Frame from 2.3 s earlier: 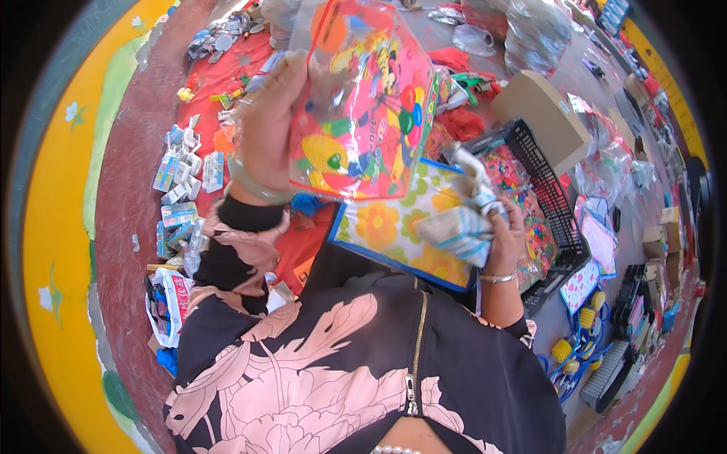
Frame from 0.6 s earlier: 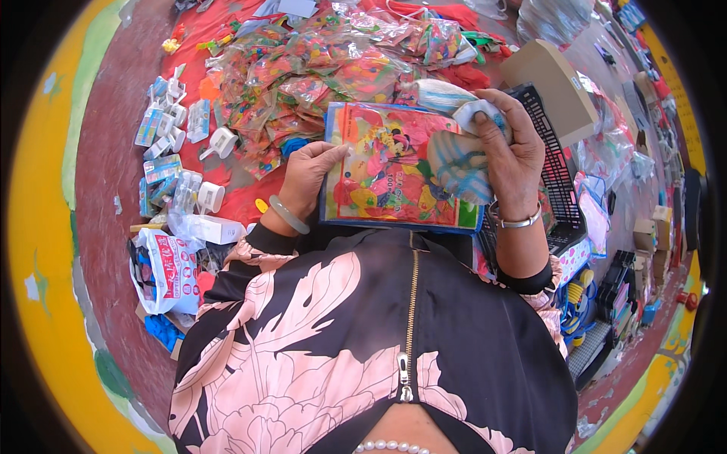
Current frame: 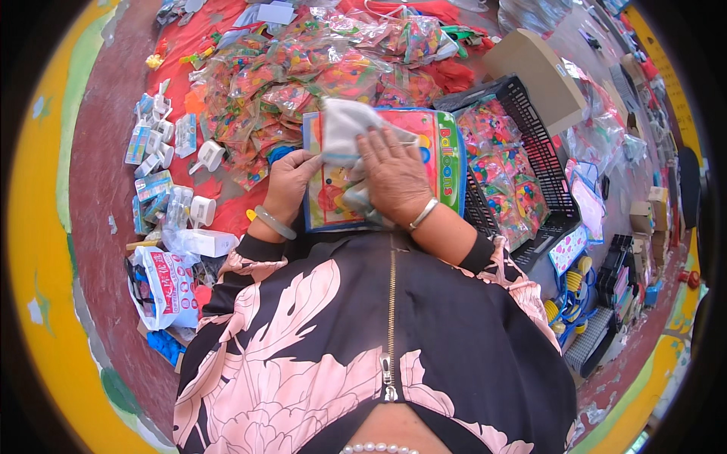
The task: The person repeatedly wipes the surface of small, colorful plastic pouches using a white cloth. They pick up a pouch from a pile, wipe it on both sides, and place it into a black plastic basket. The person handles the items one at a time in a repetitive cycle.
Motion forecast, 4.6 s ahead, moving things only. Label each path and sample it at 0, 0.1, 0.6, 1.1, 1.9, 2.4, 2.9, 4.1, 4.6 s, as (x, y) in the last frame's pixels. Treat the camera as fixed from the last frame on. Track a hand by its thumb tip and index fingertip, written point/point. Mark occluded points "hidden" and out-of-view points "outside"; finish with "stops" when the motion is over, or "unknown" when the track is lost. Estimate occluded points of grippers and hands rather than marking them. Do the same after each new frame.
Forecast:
colorful balloon pouch with green header: (384, 168) (384, 167) (389, 170) (385, 168) (396, 116) (386, 164) (397, 164) (373, 165) (538, 157)
white cloth with blue stripes: (358, 148) (385, 143) (492, 185) (478, 162) (527, 151) (458, 141) (344, 155) (452, 164) (575, 196)
left hand: (320, 158)/(325, 156) (322, 156)/(327, 158) (319, 160)/(319, 158) (320, 131)/(313, 130) (283, 149)/(284, 147) (313, 158)/(311, 152) (315, 163)/(322, 158) (307, 163)/(311, 165) (306, 161)/(313, 156)
right hand: (374, 169)/(364, 136) (397, 160)/(393, 129) (512, 164)/(506, 158) (455, 125)/(454, 121) (535, 167)/(537, 168) (478, 131)/(480, 107) (357, 185)/(350, 155) (456, 119)/(456, 119) (584, 157)/(582, 157)

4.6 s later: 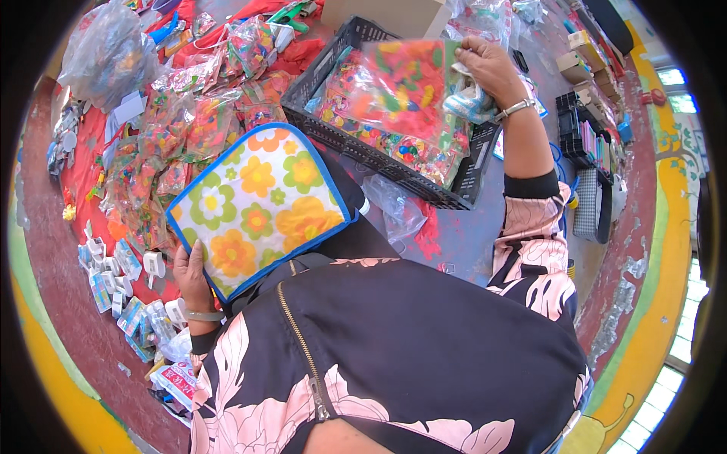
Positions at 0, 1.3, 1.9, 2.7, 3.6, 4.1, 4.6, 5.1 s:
colorful balloon pouch with green header: (400, 86) (385, 106) stops
colorful balloon pouch with green header: hidden hidden (183, 178) (183, 178) (188, 184) (125, 186) (136, 160) (188, 141)
white cloth with blue stripes: (469, 98) (388, 107) (255, 185) (279, 164) (259, 173) (256, 182) (268, 193) (294, 223)
left hand: (196, 245)/(199, 235) (206, 234)/(207, 235) (185, 201)/(193, 200) (211, 149)/(217, 149) (170, 202)/(173, 206) (76, 212)/(79, 194) (85, 185)/(92, 160) (92, 202)/(109, 128)
right hand: (454, 52)/(453, 53) (388, 73)/(382, 68) (277, 201)/(263, 193) (300, 187)/(283, 184) (284, 189)/(272, 183) (279, 196)/(269, 188) (286, 187)/(275, 186) (240, 170)/(236, 178)

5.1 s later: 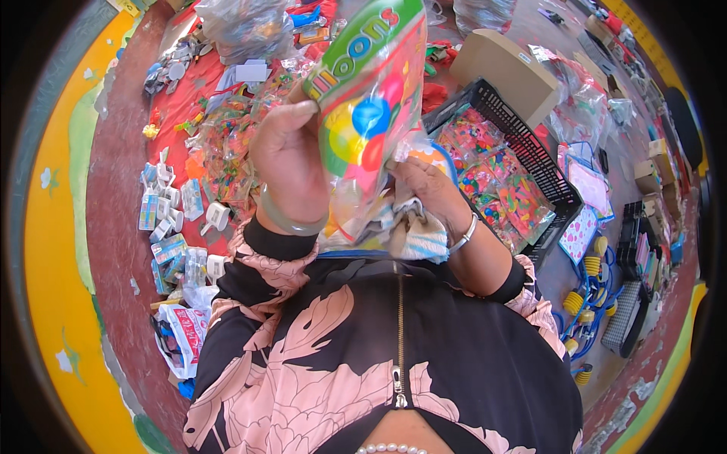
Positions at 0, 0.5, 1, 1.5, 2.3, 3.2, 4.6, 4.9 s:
colorful balloon pouch with green header: (366, 119) (355, 148) (295, 172) (323, 153) (370, 200) stops
white cloth with blue stripes: (413, 225) (409, 220) (418, 221) (390, 246) (453, 229) (458, 243) (450, 192) (462, 193)
left hand: (288, 108)/(340, 66) (286, 191)/(322, 140) (242, 192)/(260, 147) (243, 180)/(264, 125) (308, 225)/(308, 226) (316, 221)/(310, 233) (320, 225)/(314, 235) (322, 223)/(316, 233)
right hand: (391, 163)/(378, 169) (395, 169)/(381, 166) (417, 178)/(407, 180) (349, 196)/(347, 215) (436, 188)/(432, 191) (437, 201)/(436, 201) (425, 161)/(430, 160) (431, 163)/(430, 149)

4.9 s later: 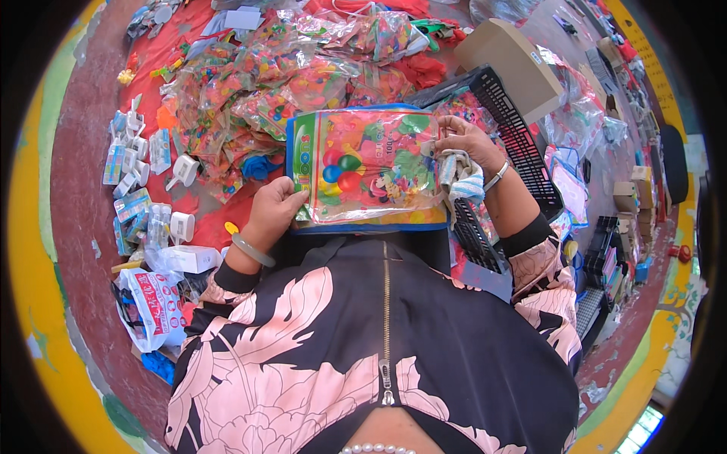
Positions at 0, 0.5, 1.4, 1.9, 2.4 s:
white cloth with blue stripes: (462, 179) (469, 180) (471, 184) (465, 176) (464, 165)
right hand: (436, 143)/(436, 127) (442, 141)/(438, 127) (449, 151)/(419, 113) (432, 133)/(433, 126) (448, 128)/(450, 121)

